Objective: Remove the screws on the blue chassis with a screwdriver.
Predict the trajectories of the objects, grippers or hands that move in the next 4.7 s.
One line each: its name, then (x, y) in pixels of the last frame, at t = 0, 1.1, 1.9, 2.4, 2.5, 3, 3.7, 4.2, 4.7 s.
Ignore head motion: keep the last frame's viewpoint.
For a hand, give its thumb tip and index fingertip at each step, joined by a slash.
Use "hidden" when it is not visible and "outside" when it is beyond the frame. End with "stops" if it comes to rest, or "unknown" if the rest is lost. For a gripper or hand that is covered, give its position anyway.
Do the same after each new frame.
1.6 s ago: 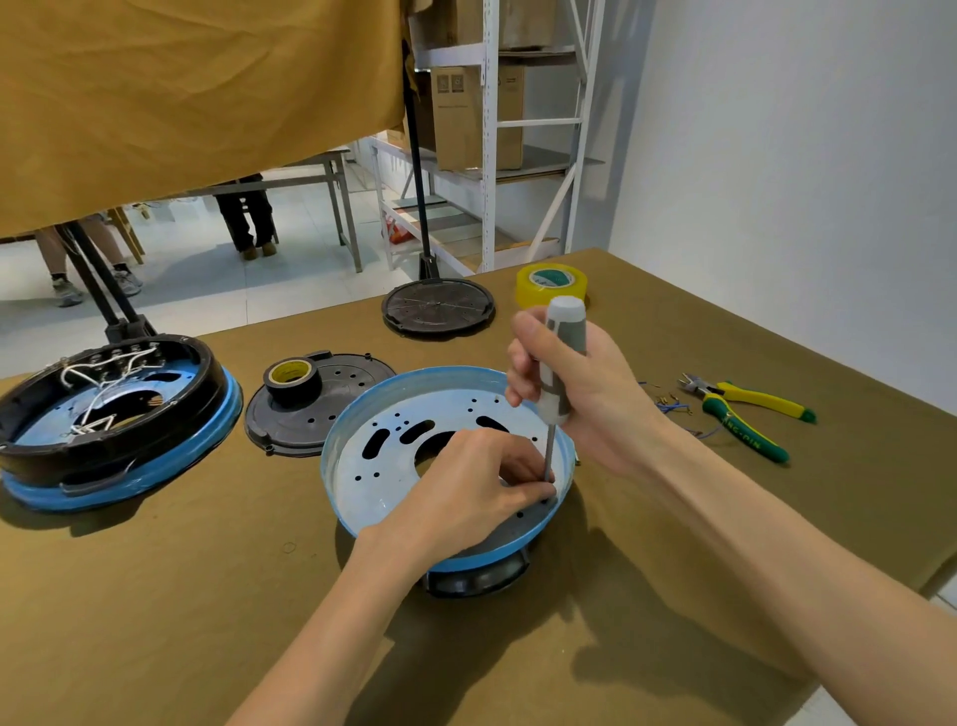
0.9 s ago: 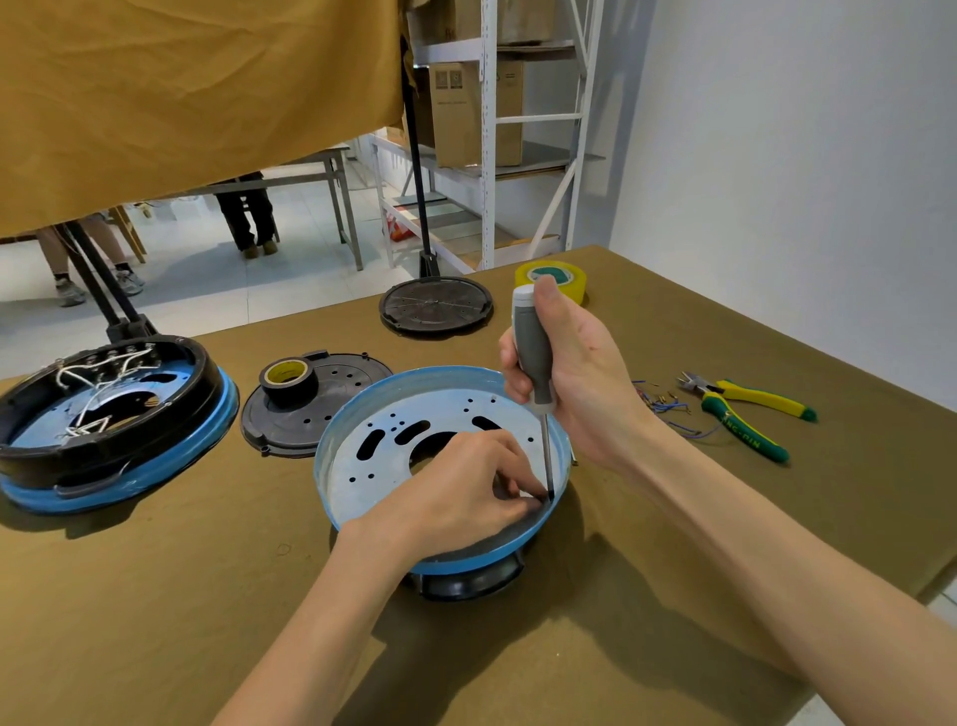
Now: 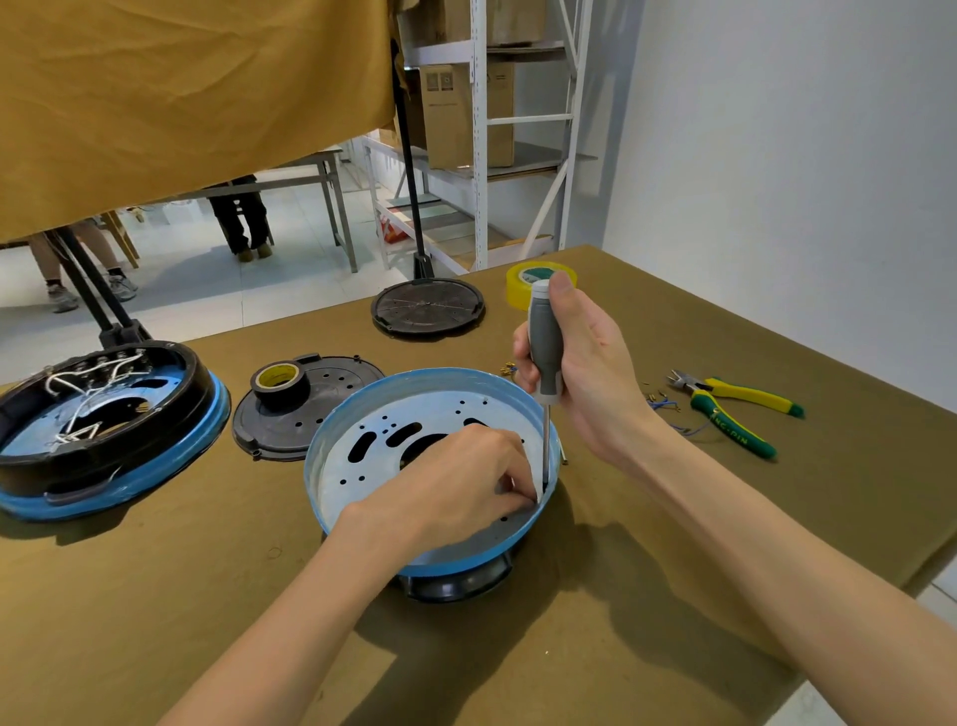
gray-handled screwdriver: (547, 382) (547, 393) (561, 391) (568, 395) (565, 396) (575, 408) (624, 402) (674, 518) (642, 578)
round blue chassis with black base: (432, 470) (433, 472) (432, 472) (433, 473) (434, 473) (433, 474) (435, 474) (423, 444) (426, 433)
left hand: (532, 497)/(540, 500) (525, 492)/(524, 502) (535, 501)/(530, 497) (535, 501)/(532, 493) (537, 501)/(536, 498) (534, 507)/(535, 504) (546, 513)/(531, 482) (517, 468)/(528, 439) (493, 425)/(513, 405)
right hand: (552, 274)/(529, 320) (555, 282)/(527, 325) (565, 287)/(538, 327) (564, 293)/(535, 328) (562, 294)/(535, 333) (560, 294)/(540, 331) (603, 289)/(564, 322) (556, 414)/(576, 435) (528, 443)/(528, 444)

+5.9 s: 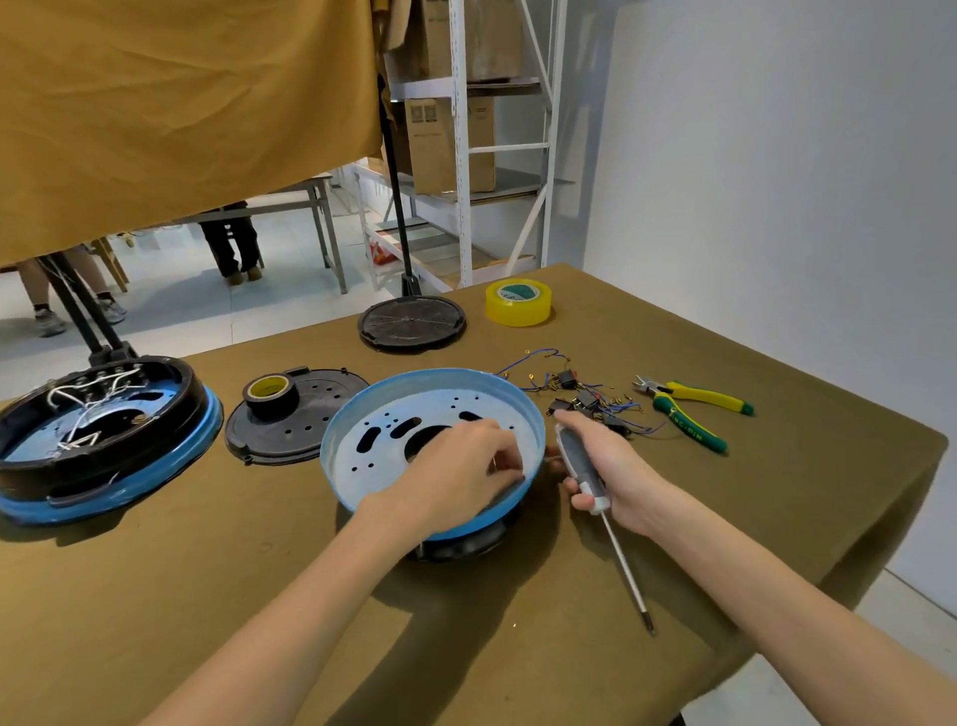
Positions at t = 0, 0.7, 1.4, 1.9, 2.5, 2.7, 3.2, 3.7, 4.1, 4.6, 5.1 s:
gray-handled screwdriver: (598, 503) (595, 503) (634, 526) (619, 506) stops
round blue chassis with black base: (434, 457) (432, 457) (432, 456) (430, 456) (409, 454) (410, 456) (389, 457) (394, 461) (395, 461) (398, 467) (384, 409)
long silver screw: hidden (512, 460) (511, 462) hidden hidden hidden (463, 433) hidden hidden hidden hidden
left hand: (523, 464)/(521, 462) (512, 434)/(513, 442) (511, 443)/(516, 440) (519, 462)/(534, 457) (494, 464)/(501, 459) (500, 459)/(510, 458) (478, 437)/(491, 428) (486, 438)/(492, 439) (489, 441)/(501, 436) (501, 437)/(507, 455) (393, 332)/(412, 349)
right hand: (545, 415)/(542, 445) (527, 433)/(528, 444) (564, 416)/(561, 419) (525, 441)/(522, 453) (497, 445)/(508, 462) (498, 445)/(504, 442) (475, 407)/(484, 421) (488, 397)/(489, 424) (486, 400)/(492, 419) (489, 398)/(496, 430) (472, 333)/(445, 348)

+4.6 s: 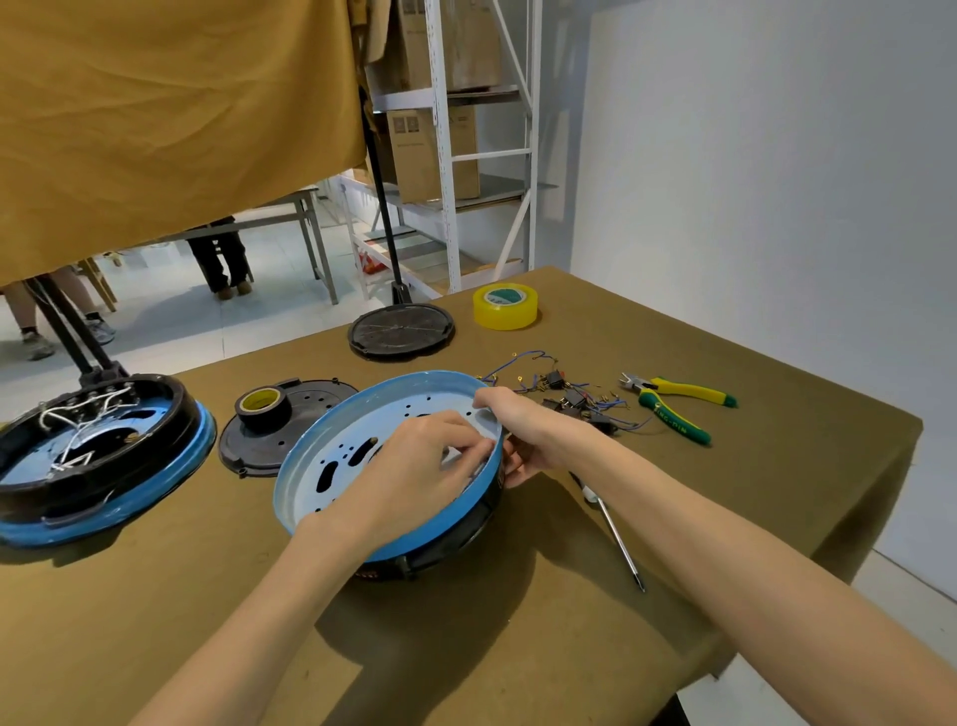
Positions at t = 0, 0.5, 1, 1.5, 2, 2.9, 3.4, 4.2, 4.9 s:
gray-handled screwdriver: (595, 498) (595, 498) (595, 498) (595, 498) (595, 498) (595, 498) (595, 498) (563, 470) (440, 453)
round blue chassis with black base: (389, 472) (372, 415) (411, 431) (420, 453) (383, 428) (492, 354) (403, 375) (388, 451) (288, 435)
long silver screw: hidden hidden hidden hidden hidden (480, 466) (463, 448) stops
left hand: (488, 438)/(495, 456) (377, 341)/(396, 356) (324, 359)/(370, 356) (307, 392)/(354, 385) (337, 351)/(363, 348) (468, 457)/(472, 443) (380, 377)/(389, 357) (425, 509)/(440, 477) (333, 508)/(321, 502)
right hand: (476, 401)/(484, 432) (455, 338)/(430, 354) (391, 373)/(394, 347) (320, 407)/(356, 375) (388, 360)/(387, 338) (502, 340)/(508, 312) (403, 381)/(414, 345) (529, 413)/(532, 403) (430, 473)/(438, 447)

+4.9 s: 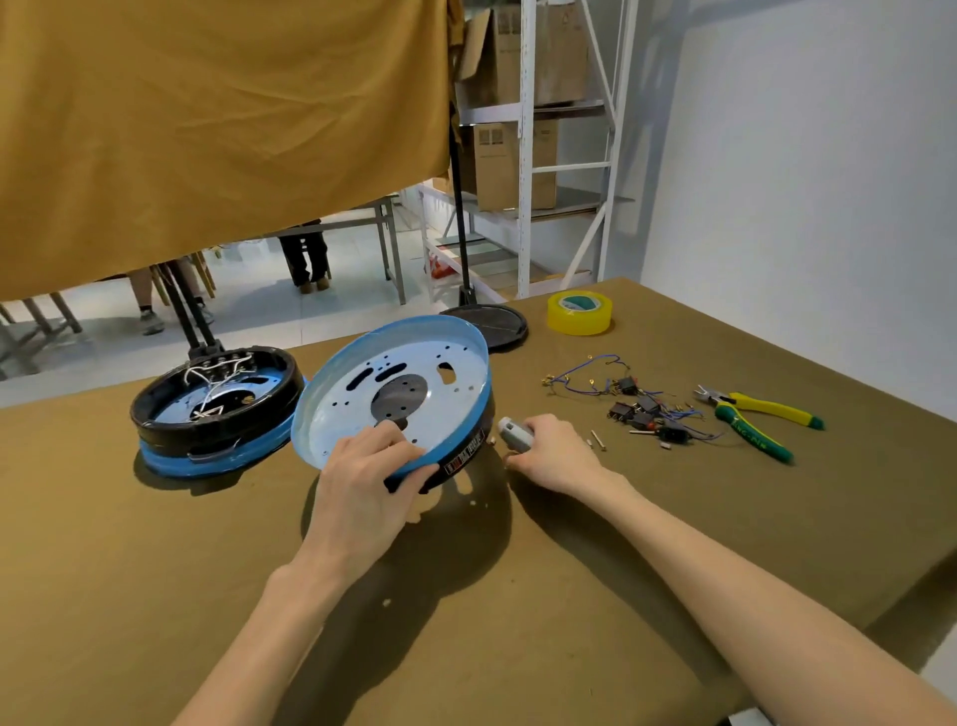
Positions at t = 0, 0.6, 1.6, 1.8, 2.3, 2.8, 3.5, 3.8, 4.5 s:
gray-handled screwdriver: (520, 437) (510, 427) (511, 355) (506, 356) (483, 368) stops
round blue chassis with black base: (395, 403) (383, 417) (458, 419) (461, 422) (478, 425) (479, 423) (467, 425) stops
left hand: (428, 471)/(419, 464) (431, 470)/(423, 459) (490, 478)/(489, 431) (445, 469)/(445, 452) (457, 441)/(471, 439) (490, 461)/(498, 462) (495, 452)/(511, 450) (502, 455)/(510, 459) (505, 462)/(513, 461)
right hand: (504, 458)/(512, 436) (506, 440)/(522, 432) (502, 282)/(493, 314) (508, 287)/(497, 314) (477, 311)/(473, 335) (471, 318)/(467, 343) (432, 355)/(474, 366) (437, 353)/(461, 360) (465, 325)/(464, 365)

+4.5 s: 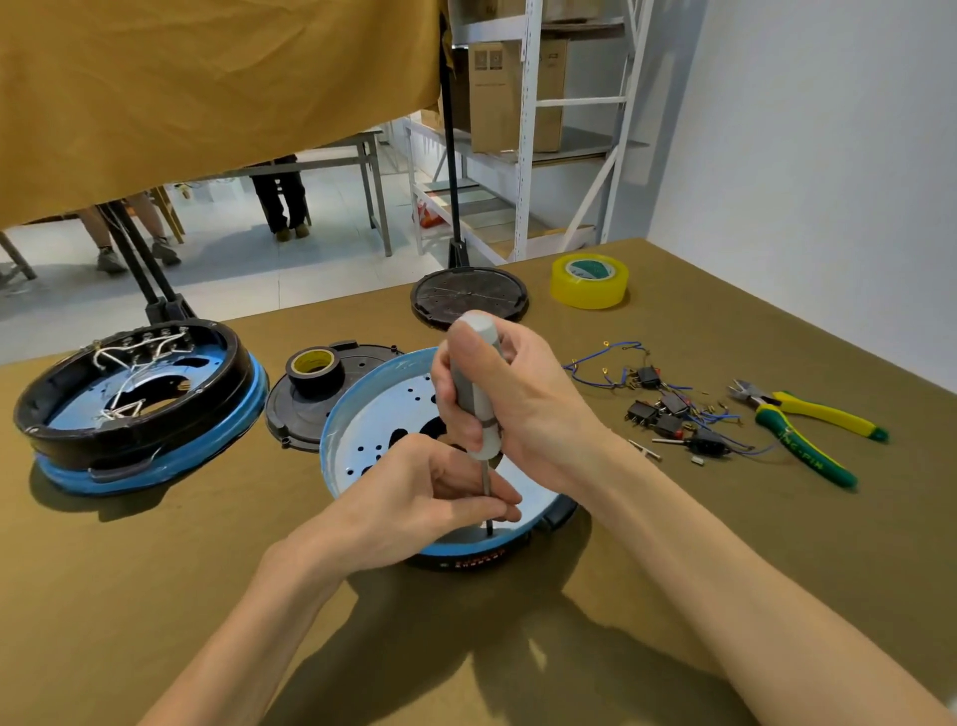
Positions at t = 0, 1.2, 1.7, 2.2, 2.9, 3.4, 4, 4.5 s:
gray-handled screwdriver: (483, 422) (466, 423) (471, 418) (459, 421) (463, 424) (460, 420) (466, 408) (598, 420)
left hand: (503, 504)/(513, 501) (508, 515)/(493, 507) (502, 503)/(499, 501) (498, 510)/(498, 498) (497, 517)/(482, 494) (496, 520)/(484, 518) (485, 528)/(491, 508) (484, 563)/(491, 531)
right hand: (450, 334)/(448, 383) (451, 288)/(427, 374) (442, 319)/(410, 351) (437, 335)/(425, 349) (455, 323)/(414, 347) (442, 336)/(430, 365) (444, 329)/(448, 355) (557, 422)/(586, 410)

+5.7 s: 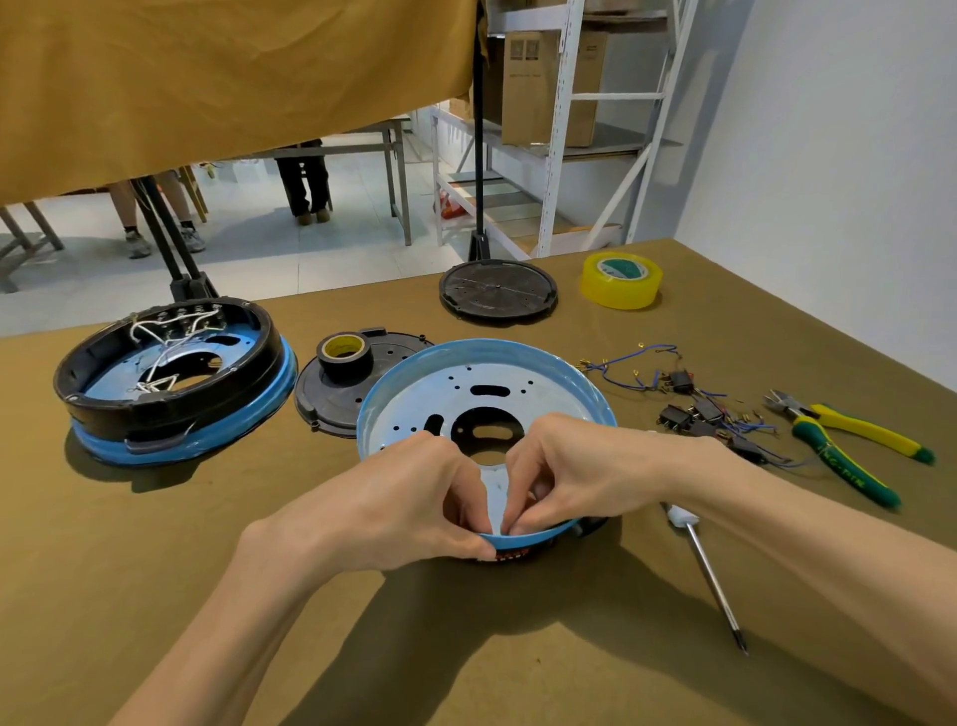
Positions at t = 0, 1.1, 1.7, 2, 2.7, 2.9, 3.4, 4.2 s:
gray-handled screwdriver: (685, 519) (685, 519) (685, 519) (685, 519) (691, 525) (694, 505) (571, 372) (529, 412)
round blue chassis with black base: (487, 445) (508, 445) (496, 448) (498, 446) (474, 451) stops
left hand: (501, 543)/(491, 537) (514, 557)/(488, 529) (481, 541)/(491, 526) (483, 537)/(485, 521) (527, 490)/(526, 503) (522, 495)/(531, 502) (491, 479)/(536, 491) (515, 503)/(533, 501)
right hand: (507, 524)/(500, 524) (505, 518)/(517, 521) (503, 527)/(500, 529) (501, 519)/(506, 526) (626, 447)/(666, 436) (650, 438)/(669, 438) (556, 252)/(533, 271) (513, 309)/(493, 319)

